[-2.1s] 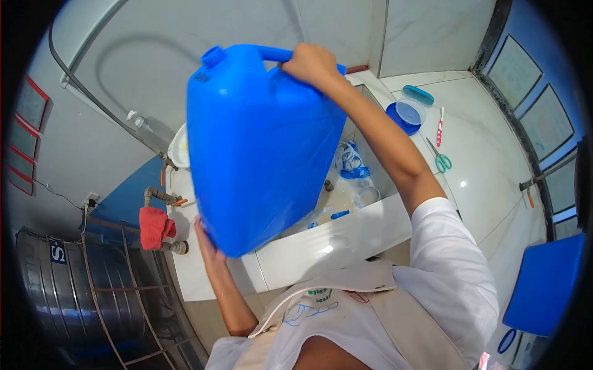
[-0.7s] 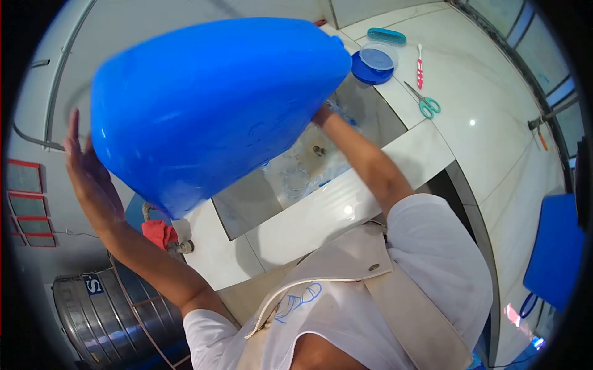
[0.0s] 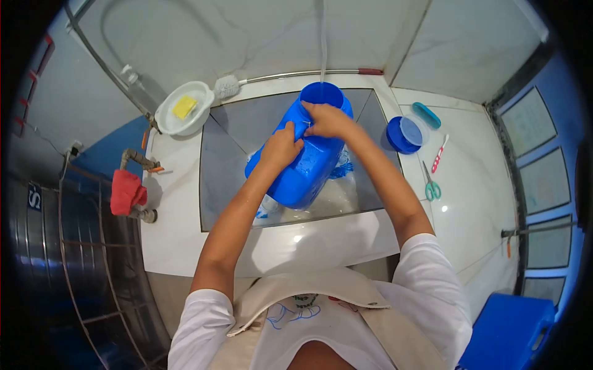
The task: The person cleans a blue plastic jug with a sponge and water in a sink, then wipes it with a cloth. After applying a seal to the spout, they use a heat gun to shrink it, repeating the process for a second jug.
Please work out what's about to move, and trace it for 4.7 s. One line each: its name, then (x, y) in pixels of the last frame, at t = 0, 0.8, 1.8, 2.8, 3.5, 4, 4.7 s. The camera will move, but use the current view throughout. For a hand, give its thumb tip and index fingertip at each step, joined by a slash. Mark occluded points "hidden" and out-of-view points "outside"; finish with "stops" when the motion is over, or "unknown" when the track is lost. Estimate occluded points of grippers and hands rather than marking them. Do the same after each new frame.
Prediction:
large blue plastic jug: (301, 153) (294, 153) (305, 153) (305, 157) (298, 156) (305, 148) (261, 113)
left hand: (302, 142)/(292, 132) (286, 141)/(275, 135) (295, 140)/(292, 130) (308, 132)/(293, 132) (302, 119)/(292, 124) (315, 103)/(306, 116) (210, 161)/(225, 158)
right hand: (310, 131)/(308, 108) (315, 72)/(312, 77) (315, 71)/(313, 77) (301, 99)/(314, 114) (314, 81)/(312, 87) (320, 120)/(321, 101) (286, 20)/outside

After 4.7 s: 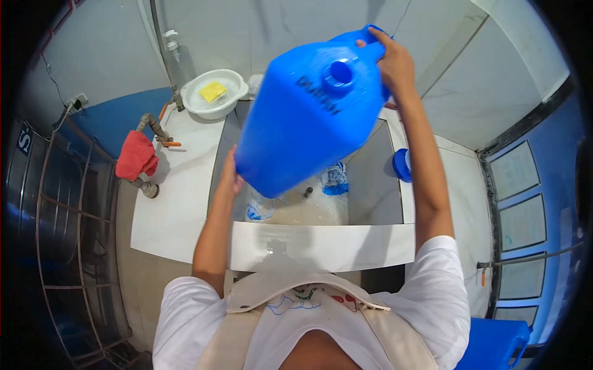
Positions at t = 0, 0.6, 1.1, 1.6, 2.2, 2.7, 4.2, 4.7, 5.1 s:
large blue plastic jug: (310, 116) (296, 127) (288, 134) (285, 123) (284, 99) (292, 102) (286, 128) (329, 124) (331, 115)
left hand: (237, 148)/(250, 150) (195, 169)/(212, 167) (189, 176)/(206, 177) (180, 163)/(196, 158) (168, 137)/(184, 135) (183, 140)/(199, 140) (178, 151)/(195, 149) (339, 44)/(333, 40) (163, 133)/(165, 135)
right hand: (366, 49)/(375, 33) (357, 57)/(368, 59) (347, 68)/(361, 71) (348, 64)/(361, 67) (360, 52)/(372, 58) (362, 54)/(373, 59) (348, 89)/(351, 87) (353, 152)/(345, 141) (335, 155)/(327, 146)

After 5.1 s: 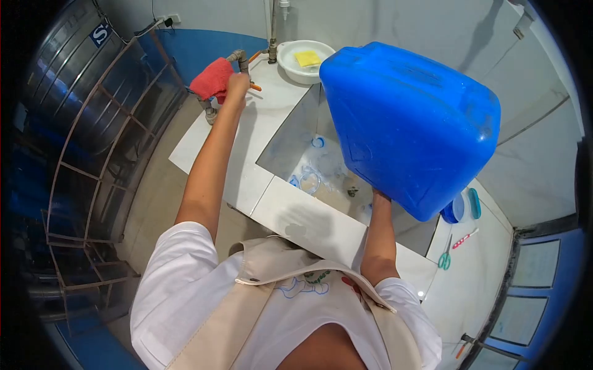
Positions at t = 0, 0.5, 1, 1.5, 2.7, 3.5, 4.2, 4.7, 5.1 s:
large blue plastic jug: (408, 125) (417, 128) (422, 136) (419, 136) (417, 139) (421, 140) (438, 132) (450, 145) (482, 199)
orange valve lever: (254, 87) (250, 77) (250, 75) (251, 74) (251, 75) (252, 76) (253, 86) stops
left hand: (251, 72)/(252, 74) (247, 61)/(248, 61) (245, 61)/(245, 59) (246, 61)/(247, 61) (245, 60)/(245, 60) (249, 62)/(246, 61) (289, 58)/(279, 61) (321, 72)/(329, 69) (417, 220)/(429, 164)
right hand: (396, 162)/(393, 151) (396, 164)/(392, 154) (411, 175)/(405, 159) (401, 168)/(397, 158) (385, 169)/(395, 163) (386, 170)/(395, 163) (406, 171)/(409, 158) (420, 189)/(418, 176) (457, 242)/(456, 221)

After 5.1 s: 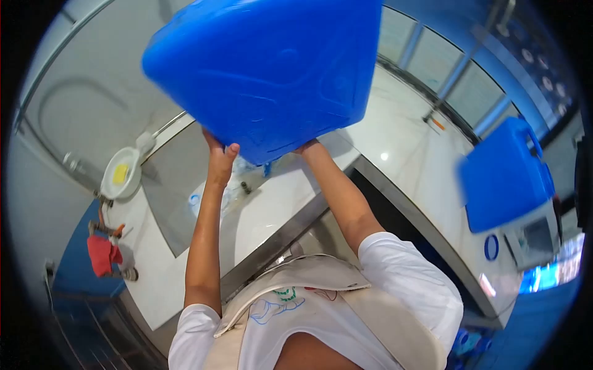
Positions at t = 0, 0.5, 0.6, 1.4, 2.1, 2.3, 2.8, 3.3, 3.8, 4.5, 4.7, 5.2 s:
large blue plastic jug: (273, 74) (366, 83) (374, 79) (431, 103) stops
translucent round inner lid: hidden hidden hidden (292, 95) (292, 95) (292, 95) (292, 95) (292, 95) (292, 95) (215, 102) (214, 125) (217, 107)
left hand: (226, 141)/(205, 116) (339, 142)/(304, 105) (345, 134)/(318, 103) (439, 115)/(453, 134) (431, 153)/(413, 120) (432, 153)/(414, 121) (424, 155)/(409, 125) (368, 132)/(366, 127) (233, 92)/(237, 91) (219, 100)/(218, 96) (211, 109)/(211, 109) (218, 103)/(217, 101)
right hand: (297, 108)/(280, 104) (417, 146)/(411, 139) (428, 151)/(425, 145) (475, 66)/(469, 62) (453, 115)/(447, 115) (452, 117)/(446, 116) (452, 114)/(446, 112) (458, 137)/(453, 135) (345, 118)/(346, 121) (217, 88)/(214, 87) (197, 95)/(197, 97) (221, 101)/(219, 100)

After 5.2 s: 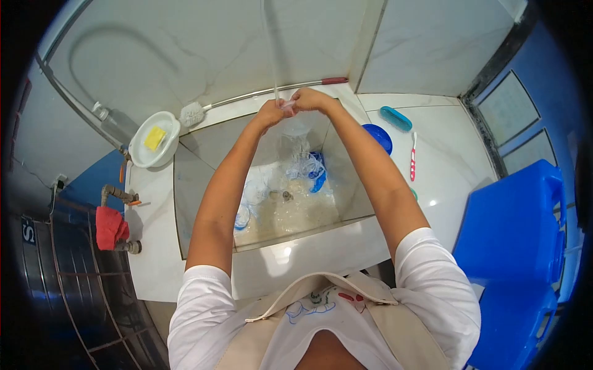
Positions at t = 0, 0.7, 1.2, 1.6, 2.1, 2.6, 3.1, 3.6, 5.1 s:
translucent round inner lid: (289, 108) (275, 115) (283, 119) (289, 121) (287, 118) (285, 115) (291, 150) (275, 162) (417, 174)
small blue spout cap: hidden (385, 145) (385, 145) (385, 145) (385, 145) (385, 145) (334, 134) (277, 126) (406, 130)
left hand: (290, 115)/(290, 109) (271, 103)/(273, 107) (274, 110)/(276, 112) (280, 112)/(283, 105) (282, 105)/(285, 110) (280, 105)/(281, 104) (291, 127)/(288, 127) (272, 143)/(264, 143) (408, 127)/(400, 134)
right hand: (295, 113)/(293, 108) (276, 125)/(281, 126) (270, 135)/(275, 132) (267, 93)/(263, 97) (264, 100)/(272, 116) (284, 136)/(286, 131) (373, 127)/(375, 119) (266, 121)/(268, 121) (421, 187)/(421, 175)

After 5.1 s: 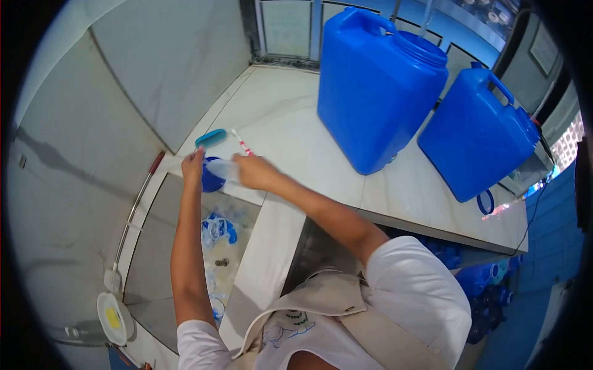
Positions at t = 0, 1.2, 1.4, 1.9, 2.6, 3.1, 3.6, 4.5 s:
translucent round inner lid: (223, 170) (424, 157) (423, 157) (411, 164) (361, 194) (364, 208) stops
large blue screw lid: (211, 176) (211, 176) (211, 176) (211, 176) (209, 179) (163, 237) (143, 228) (153, 239)
small blue spout cap: (200, 150) (351, 6) hidden hidden hidden hidden hidden hidden
left hand: (202, 145)/(206, 154) (363, 6)/(353, 9) (364, 7)/(349, 10) (354, 6)/(352, 8) (216, 196)/(214, 196) (144, 233)/(148, 231) (151, 247)/(148, 243) (139, 234)/(143, 234)
right hand: (242, 171)/(236, 162) (428, 164)/(422, 164) (426, 164)/(420, 164) (413, 165)/(408, 165) (361, 177)/(363, 171) (124, 229)/(126, 233) (136, 237)/(137, 230) (125, 231)/(129, 231)

